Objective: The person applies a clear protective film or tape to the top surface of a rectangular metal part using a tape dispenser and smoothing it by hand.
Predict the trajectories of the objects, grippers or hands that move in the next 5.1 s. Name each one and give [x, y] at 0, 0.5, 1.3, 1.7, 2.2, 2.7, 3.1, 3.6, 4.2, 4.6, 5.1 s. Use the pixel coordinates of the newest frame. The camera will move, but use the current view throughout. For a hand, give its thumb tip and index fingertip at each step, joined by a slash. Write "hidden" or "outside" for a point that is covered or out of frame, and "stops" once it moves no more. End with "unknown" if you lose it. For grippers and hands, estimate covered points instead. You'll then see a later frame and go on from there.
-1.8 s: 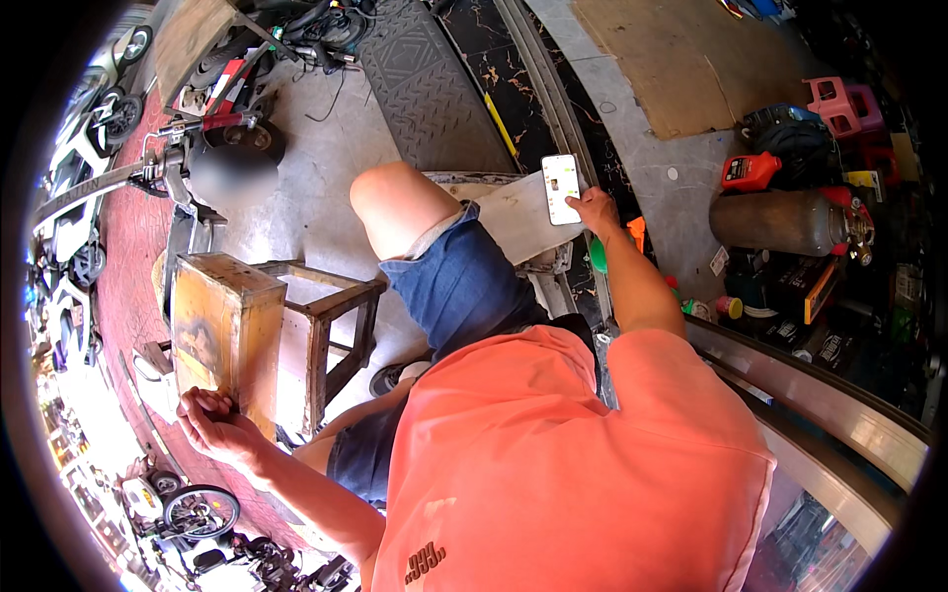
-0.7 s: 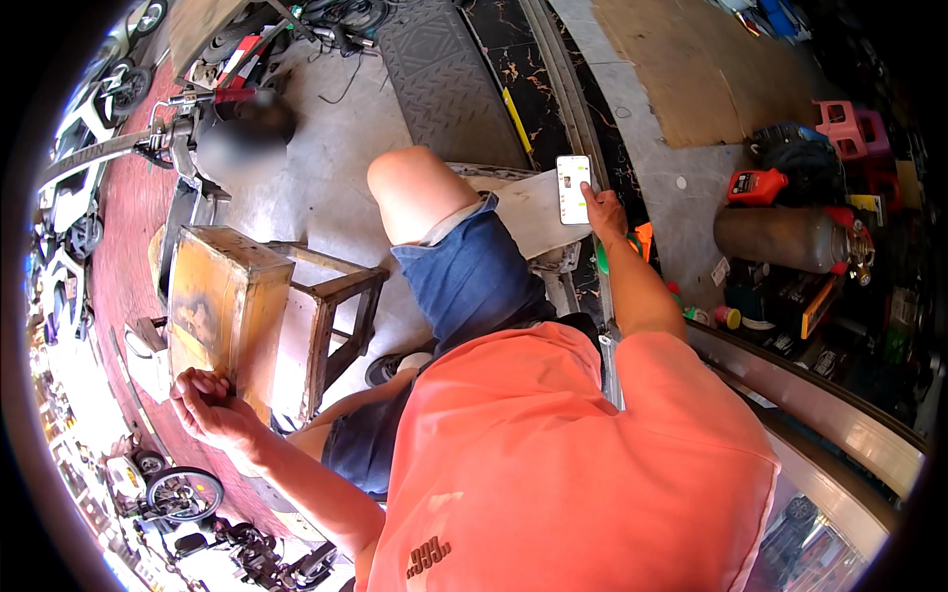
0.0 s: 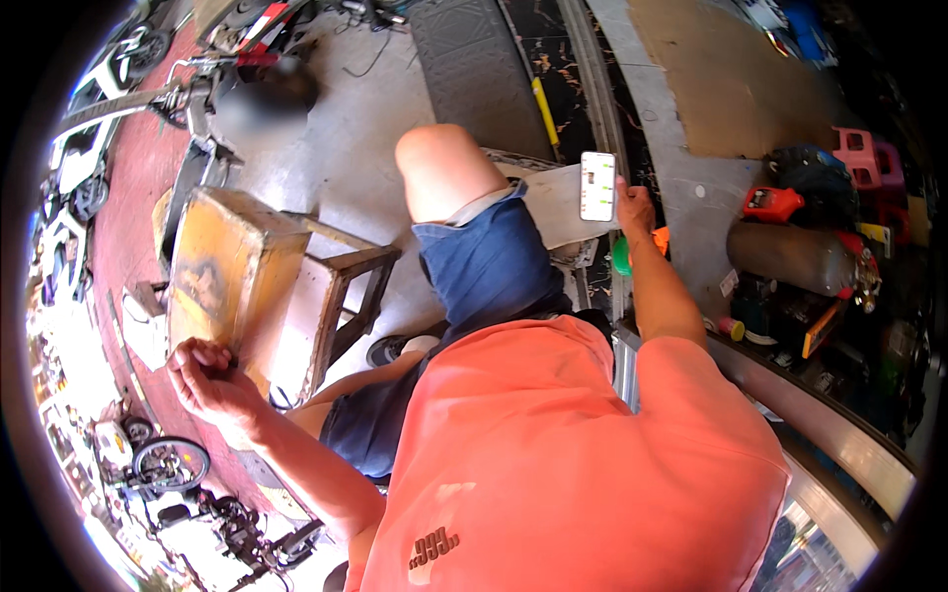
left hand: [176, 353]/[194, 352] [180, 354]/[196, 355] [175, 412]/[186, 406] [215, 456]/[223, 450] [237, 421]/[223, 434] [256, 374]/[225, 417] [261, 369]/[227, 401] [262, 374]/[232, 391] [241, 386]/[220, 397] [245, 386]/[217, 398] [253, 389]/[224, 417]
right hand: [618, 177]/[629, 193] [623, 172]/[633, 186] [504, 38]/[498, 43] [309, 107]/[310, 101] [271, 284]/[226, 208] [273, 287]/[221, 233] [252, 364]/[186, 345] [266, 332]/[181, 315] [267, 265]/[219, 183] [282, 243]/[250, 174] [307, 197]/[299, 170]

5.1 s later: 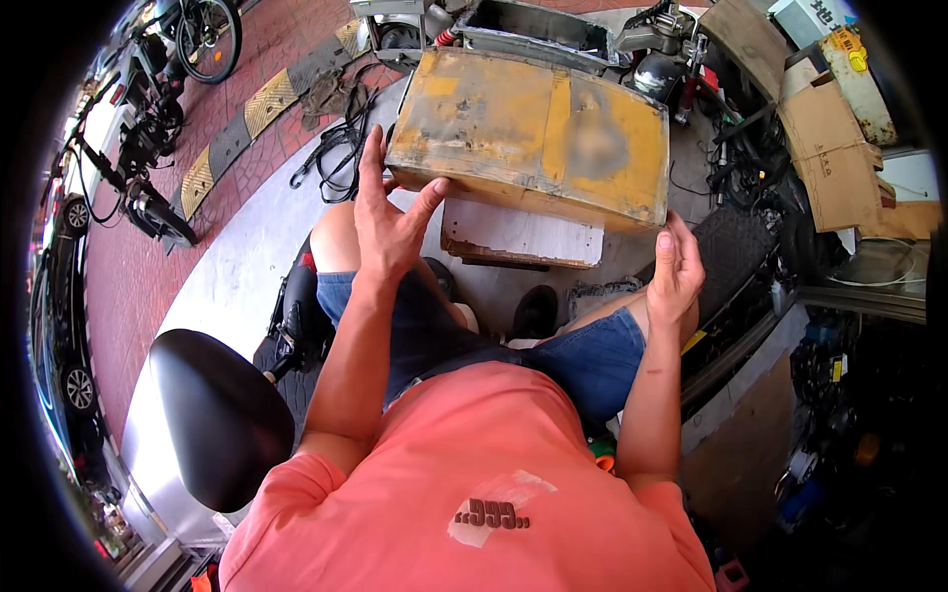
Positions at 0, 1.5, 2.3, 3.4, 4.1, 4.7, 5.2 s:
left hand: [446, 180]/[375, 129] [396, 174]/[383, 158] [401, 145]/[398, 165] [434, 45]/[420, 67] [490, 21]/outside [634, 120]/[608, 72] [628, 133]/[606, 75]
right hand: [664, 234]/[669, 211] [693, 179]/[662, 166] [685, 187]/[656, 175] [738, 249]/[711, 225] [727, 438]/[725, 434] [611, 418]/[623, 421] [592, 411]/[616, 413]

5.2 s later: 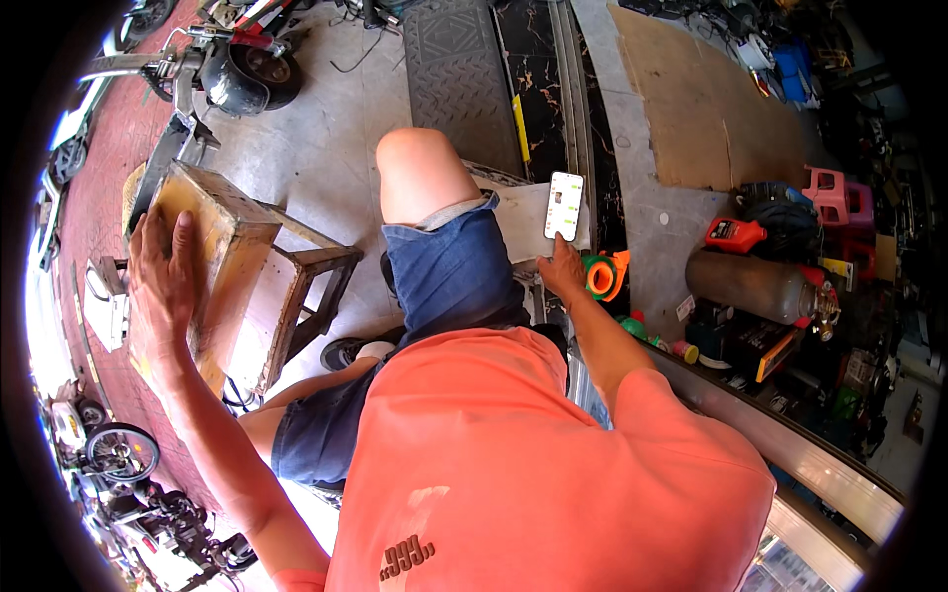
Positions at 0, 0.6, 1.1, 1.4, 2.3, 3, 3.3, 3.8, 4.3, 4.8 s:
left hand: [182, 214]/[150, 207] [174, 210]/[146, 206] [198, 187]/[154, 193] [207, 174]/[161, 190] [224, 163]/[194, 169] [228, 165]/[198, 172] [226, 168]/[204, 163] [218, 164]/[195, 173] [220, 166]/[200, 169] [217, 174]/[192, 184]
right hand: [540, 258]/[560, 231] [535, 262]/[559, 231] [532, 258]/[552, 227] [544, 236]/[551, 242] [365, 297]/[374, 283] [355, 293]/[368, 281] [373, 292]/[386, 280] [381, 294]/[394, 284] stops

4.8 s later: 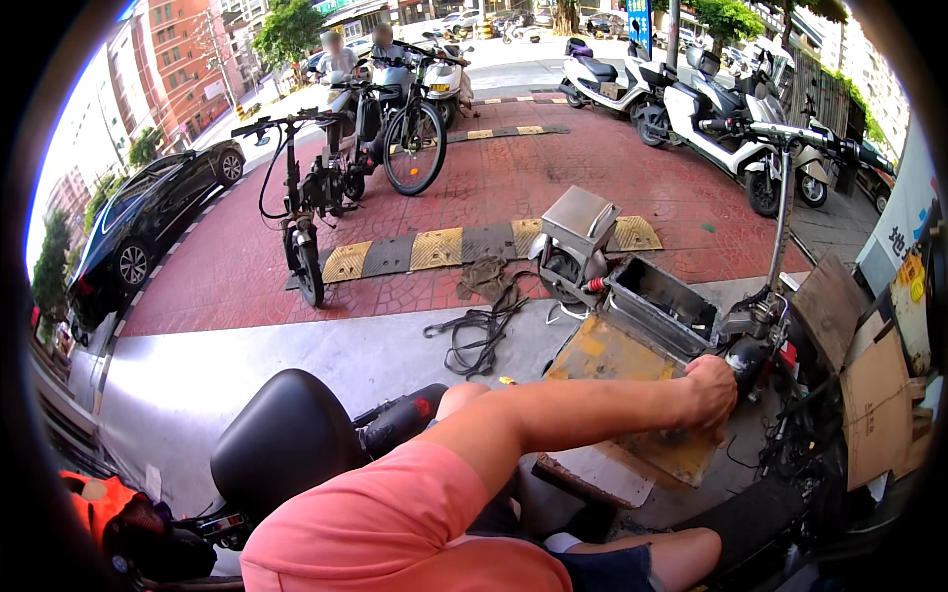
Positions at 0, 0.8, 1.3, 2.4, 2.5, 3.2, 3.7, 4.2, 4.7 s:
orange tape dispenser with green tape roll: hidden hidden hidden outside outside outside outside [758, 376] [700, 369]
left hand: [717, 445]/[707, 409] [717, 445]/[707, 407] [706, 442]/[699, 404] [715, 421]/[722, 373] [716, 420]/[723, 371] [712, 416]/[718, 366] [707, 415]/[719, 366] [558, 331]/[549, 317] [437, 363]/[440, 344]
right hand: [553, 514]/[554, 523] [555, 511]/[554, 521] [551, 514]/[549, 525] outside outside outside outside [770, 384]/[768, 369] [705, 371]/[700, 358]

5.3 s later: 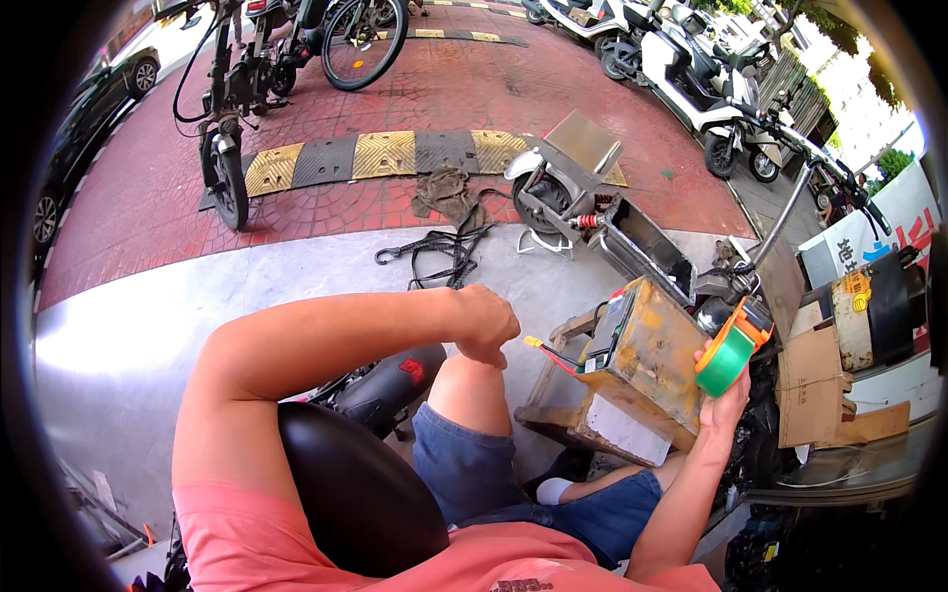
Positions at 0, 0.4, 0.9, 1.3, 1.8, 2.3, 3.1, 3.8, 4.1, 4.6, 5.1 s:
orange tape dispenser with green tape roll: [732, 349] [731, 350] [729, 353] [731, 357] [726, 360] [718, 349] [678, 446] [704, 431] [698, 436] [705, 440] [694, 457]
left hand: [500, 364]/[492, 337] [415, 258]/[414, 254] [388, 324]/[384, 321] [415, 81]/[364, 33] [440, 224]/[443, 189] [618, 319]/[597, 271] [643, 480]/[661, 435] [693, 384]/[692, 398] [698, 376]/[682, 406] [690, 402]/[683, 415] [684, 408]/[678, 419]
right hand: [739, 352]/[731, 336] [736, 355]/[734, 336] [732, 359]/[734, 336] [734, 363]/[735, 343] [734, 365]/[732, 349] [731, 356]/[730, 348] [722, 439]/[690, 411] [748, 433]/[715, 412] [731, 437]/[706, 421] [734, 437]/[716, 431] [729, 482]/[687, 436]

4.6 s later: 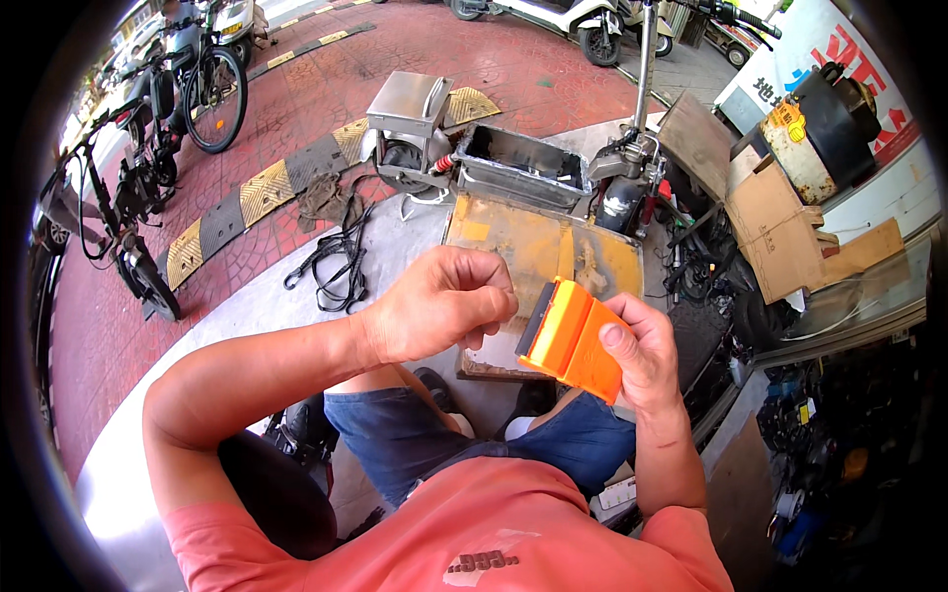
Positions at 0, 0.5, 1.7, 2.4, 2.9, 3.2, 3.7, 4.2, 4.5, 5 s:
orange tape dispenser with green tape roll: [572, 339] [567, 362] [665, 420] [726, 346] [700, 263] [675, 228] [664, 221] stops
left hand: [506, 303]/[500, 321] [499, 313]/[491, 328] [647, 370]/[621, 385] [573, 187]/[552, 205] [491, 161]/[478, 176] [463, 180]/[453, 194] [453, 191]/[433, 195] [452, 190]/[435, 190] stops
right hand: [604, 325]/[592, 323] [618, 383]/[563, 339] [708, 465]/[649, 390] [754, 358]/[727, 340] [730, 263]/[705, 258] [696, 221]/[682, 227] [685, 211]/[673, 218] stops

